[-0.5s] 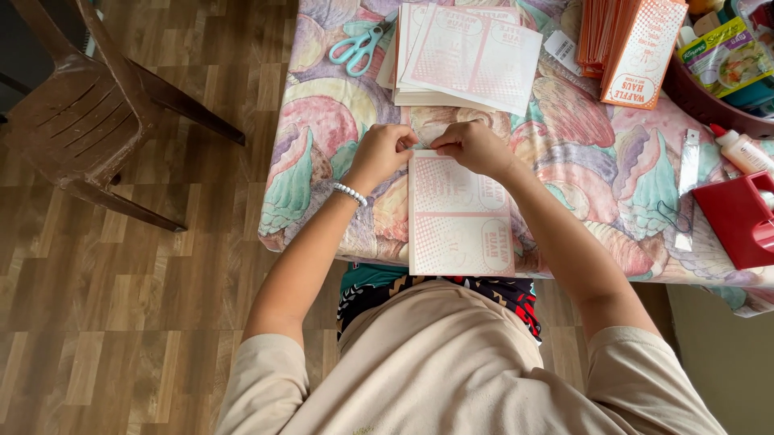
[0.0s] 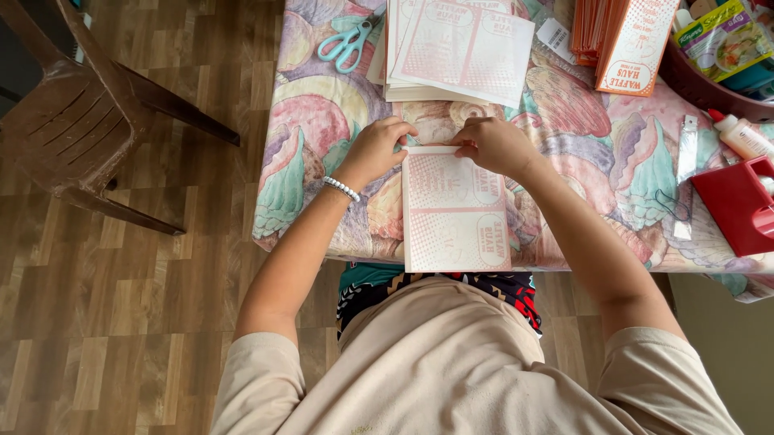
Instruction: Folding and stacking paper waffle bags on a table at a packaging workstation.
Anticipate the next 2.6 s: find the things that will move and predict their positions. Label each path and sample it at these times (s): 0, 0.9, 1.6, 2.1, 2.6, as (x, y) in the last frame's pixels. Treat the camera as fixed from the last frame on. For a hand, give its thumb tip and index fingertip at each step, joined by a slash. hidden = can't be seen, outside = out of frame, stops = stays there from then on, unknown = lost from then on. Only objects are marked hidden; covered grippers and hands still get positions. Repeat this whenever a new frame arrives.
left hand: (402, 154)/(412, 139) (399, 151)/(417, 140) (403, 158)/(406, 161) (401, 176)/(413, 155) (400, 176)/(414, 153)
right hand: (455, 154)/(455, 145) (462, 154)/(458, 155) (460, 158)/(459, 158) (462, 163)/(462, 159) (458, 158)/(457, 155)

